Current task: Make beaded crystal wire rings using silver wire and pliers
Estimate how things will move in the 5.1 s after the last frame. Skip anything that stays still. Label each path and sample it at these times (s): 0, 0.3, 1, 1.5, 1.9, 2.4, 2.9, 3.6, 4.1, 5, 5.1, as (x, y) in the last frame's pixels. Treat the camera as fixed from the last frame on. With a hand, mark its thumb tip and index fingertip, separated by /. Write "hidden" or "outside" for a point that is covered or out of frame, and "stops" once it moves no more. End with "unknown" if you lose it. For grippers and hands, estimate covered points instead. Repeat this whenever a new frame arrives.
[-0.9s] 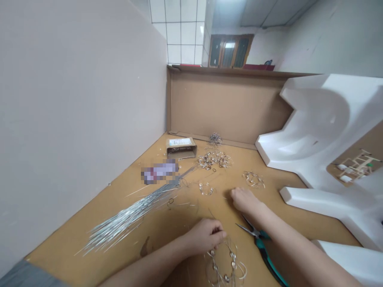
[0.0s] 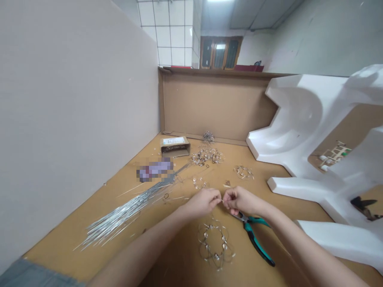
green-handled needle-nose pliers: (248, 222) (248, 222) (248, 222) (247, 222) (249, 220) (248, 212) (248, 214) (245, 216) (244, 218) (244, 225) (245, 222)
short thin silver wire piece: (222, 200) (223, 207) (222, 208) (218, 211) (220, 208) (219, 209) (220, 211) (217, 209) (217, 208) (216, 220) (216, 215)
left hand: (220, 202)/(220, 205) (222, 205)/(219, 207) (221, 205)/(219, 208) (220, 206)/(218, 207) (218, 203)/(218, 208) (217, 204)/(218, 208) (218, 207)/(218, 210) (220, 207)/(212, 214) (220, 205)/(211, 212) (220, 215)/(211, 220) (219, 212)/(211, 218)
right hand: (227, 207)/(226, 207) (224, 208)/(226, 211) (223, 212)/(226, 216) (254, 234)/(251, 213) (260, 228)/(251, 215) (256, 213)/(251, 204) (259, 214)/(251, 208) unknown

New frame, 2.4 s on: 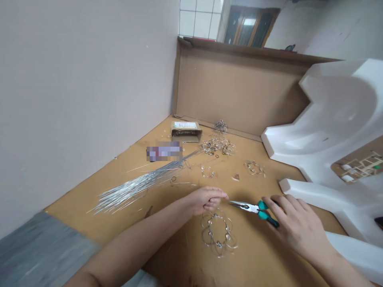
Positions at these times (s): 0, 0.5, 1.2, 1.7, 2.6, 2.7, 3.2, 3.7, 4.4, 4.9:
green-handled needle-nose pliers: (261, 210) (261, 212) (260, 214) (258, 216) (254, 222) (257, 219) (265, 217) (256, 215) (266, 215) (266, 215)
short thin silver wire piece: (229, 201) (229, 203) (227, 200) (227, 200) (224, 211) (224, 206) (225, 205) (229, 207) (232, 208) (246, 193)
left hand: (227, 196)/(226, 200) (228, 199)/(227, 202) (230, 199)/(220, 205) (231, 198)/(219, 203) (228, 207)/(218, 210) (228, 204)/(218, 208) (229, 198)/(222, 206) (234, 206)/(225, 212) (232, 209)/(226, 214) (226, 214)/(222, 215)

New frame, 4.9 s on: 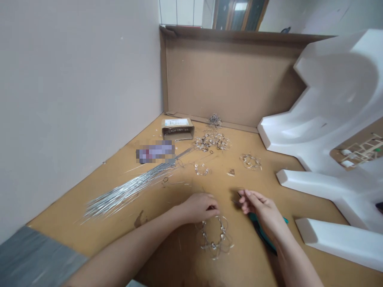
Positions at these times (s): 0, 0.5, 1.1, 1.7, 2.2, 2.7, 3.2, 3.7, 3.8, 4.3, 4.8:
beaded silver wire ring with petal loops: (215, 234) (221, 214) (215, 213) (215, 211) (216, 215) (218, 212) (218, 213) (217, 215) (216, 216) (217, 216) (213, 220)
short thin silver wire piece: (241, 190) (240, 189) (240, 188) (239, 188) (237, 188) (235, 191) (226, 199) (220, 199) (218, 199) (219, 201) (222, 199)
left hand: (220, 213)/(217, 214) (219, 193)/(218, 199) (218, 189)/(215, 196) (218, 190)/(215, 197) (219, 192)/(215, 198) (219, 193)/(216, 198) (219, 192)/(216, 196) (220, 193)/(217, 198) (219, 193)/(217, 198) (213, 184)/(217, 187) (220, 201)/(225, 201)
right hand: (246, 192)/(239, 193) (248, 192)/(244, 191) (249, 193)/(244, 192) (247, 192)/(242, 192) (247, 193)/(242, 192) (245, 195)/(240, 195) (233, 203)/(228, 204) (227, 204)/(222, 206) (225, 205)/(220, 206) (228, 203)/(223, 207) (228, 202)/(224, 201)

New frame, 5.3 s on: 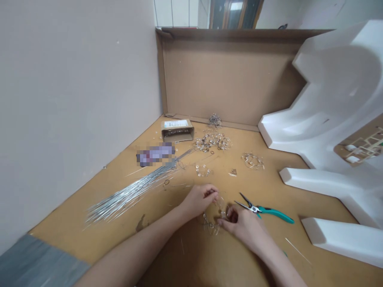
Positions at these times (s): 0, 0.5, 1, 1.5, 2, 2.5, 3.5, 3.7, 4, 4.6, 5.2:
beaded silver wire ring with petal loops: (214, 218) (226, 211) (226, 212) (229, 211) (229, 213) (230, 213) (230, 214) (228, 211) (227, 210) (229, 210) (231, 215)
left hand: (217, 195)/(219, 195) (220, 193)/(220, 194) (219, 193)/(220, 194) (220, 199)/(224, 201) (221, 198)/(225, 201) (222, 201)/(227, 205) (219, 199)/(219, 205) (218, 197)/(220, 202) (219, 193)/(221, 195) (219, 195)/(222, 197) (223, 199)/(227, 202)
right hand: (223, 219)/(229, 221) (234, 203)/(233, 207) (235, 204)/(235, 211) (237, 199)/(236, 207) (237, 202)/(238, 208) (238, 202)/(239, 208) (238, 205)/(238, 209) (236, 204)/(237, 210) (236, 204)/(238, 212) (236, 202)/(237, 209) (237, 204)/(235, 207)

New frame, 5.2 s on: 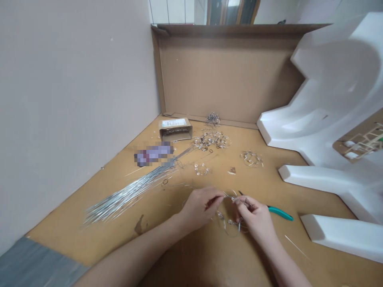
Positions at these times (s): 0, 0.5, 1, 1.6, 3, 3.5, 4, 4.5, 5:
beaded silver wire ring with petal loops: (230, 214) (230, 214) (230, 221) (228, 223) (232, 224) (231, 226) stops
left hand: (222, 198)/(226, 201) (222, 200)/(227, 204) (223, 206)/(227, 211) (222, 210)/(219, 213) (223, 213)/(223, 213) (223, 214)/(223, 214) (224, 210)/(222, 211) (220, 209)/(221, 209) (223, 206)/(224, 207)
right hand: (236, 202)/(234, 206) (237, 205)/(236, 209) (234, 209)/(234, 214) (231, 210)/(232, 215) (229, 210)/(231, 214) (231, 212)/(232, 217) (229, 210)/(230, 213) (232, 210)/(231, 214) (233, 207)/(232, 210)

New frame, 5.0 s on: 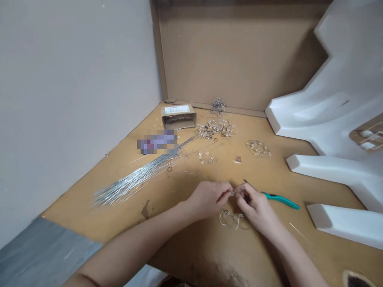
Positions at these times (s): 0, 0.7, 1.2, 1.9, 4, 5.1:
beaded silver wire ring with petal loops: (234, 212) (226, 220) (226, 222) (225, 216) (215, 217) (213, 215)
green-handled needle-nose pliers: (265, 197) (265, 197) (265, 197) (265, 197) (275, 203) (261, 199)
right hand: (238, 195)/(237, 198) (238, 195)/(235, 199) (239, 197)/(235, 202) (236, 194)/(238, 201) (299, 213)/(280, 208) (283, 203)/(279, 206)

